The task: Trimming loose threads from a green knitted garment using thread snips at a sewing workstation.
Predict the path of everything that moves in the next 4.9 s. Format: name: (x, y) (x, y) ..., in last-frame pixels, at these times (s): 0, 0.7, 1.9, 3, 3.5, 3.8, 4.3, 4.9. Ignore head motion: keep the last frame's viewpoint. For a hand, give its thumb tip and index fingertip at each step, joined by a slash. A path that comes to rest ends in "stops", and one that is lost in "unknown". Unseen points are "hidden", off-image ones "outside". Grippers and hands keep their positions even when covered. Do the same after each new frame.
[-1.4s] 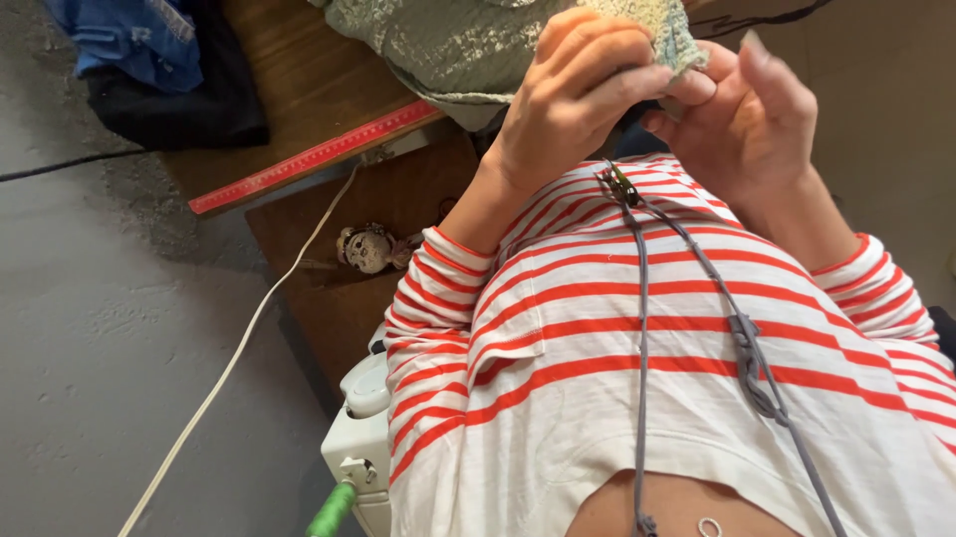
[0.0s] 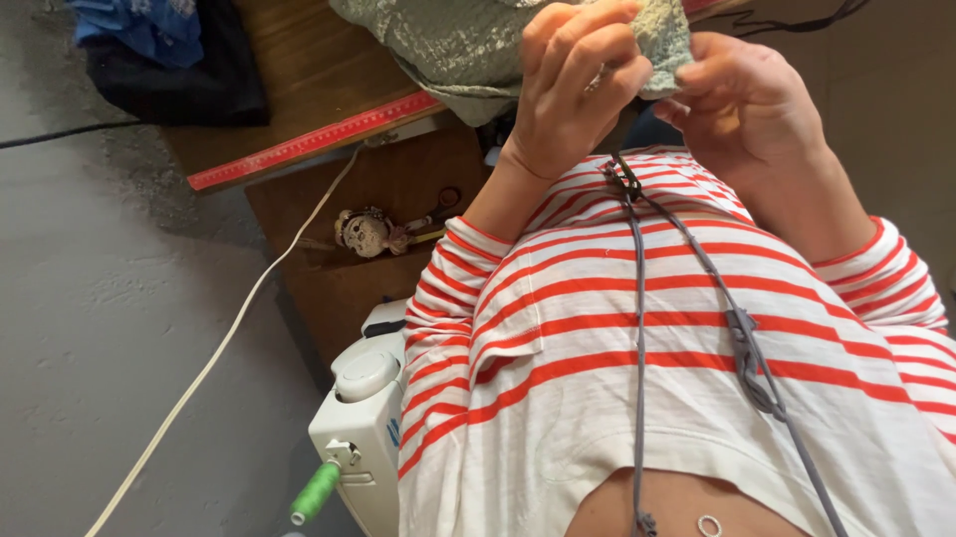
green knitted garment: (500, 45) (509, 40) (505, 29) (498, 30) (500, 28) (498, 28) (506, 30) (512, 24)
left hand: (632, 52)/(639, 70) (633, 73)/(649, 67) (645, 62)/(646, 75) (634, 49)/(640, 73) (636, 52)/(645, 73) (637, 43)/(649, 63) (651, 42)/(662, 50) (657, 16)/(668, 26)
right hand: (687, 76)/(673, 68) (662, 86)/(657, 67) outside unknown

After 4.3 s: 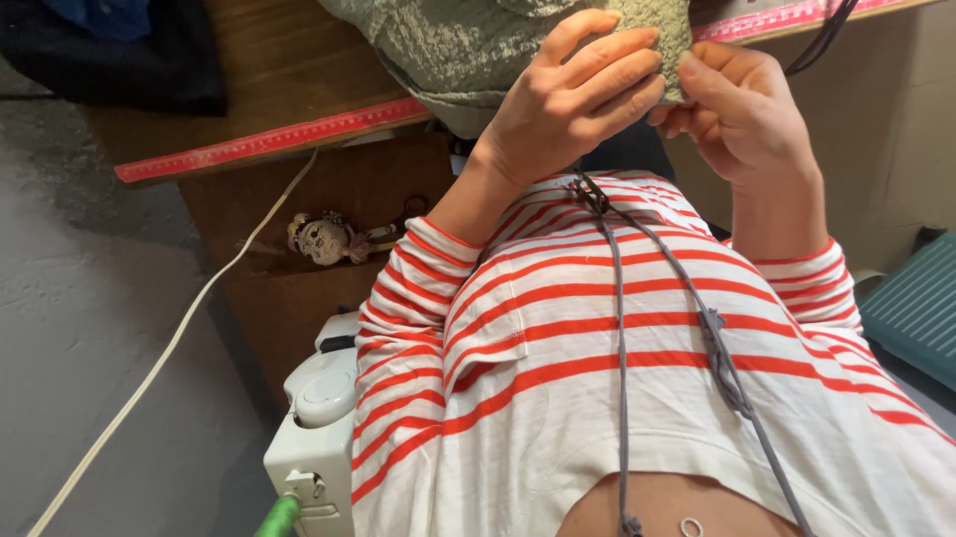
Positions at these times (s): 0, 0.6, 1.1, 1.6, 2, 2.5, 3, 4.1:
green knitted garment: (505, 49) (511, 44) (491, 40) (477, 39) (470, 37) (466, 30) (490, 39) (504, 41)
left hand: (648, 76)/(654, 85) (653, 54)/(662, 64) (634, 51)/(658, 44) (609, 52)/(654, 38) (599, 40)/(651, 28) (578, 35)/(646, 22) (668, 38)/(691, 5) (697, 59)/(693, 37)
right hand: (684, 63)/(693, 97) (697, 41)/(699, 62) (692, 23)/(690, 45) (694, 17)/(708, 30) (683, 27)/(692, 35) (678, 25)/(701, 36) (685, 37)/(685, 61) outside/(748, 28)

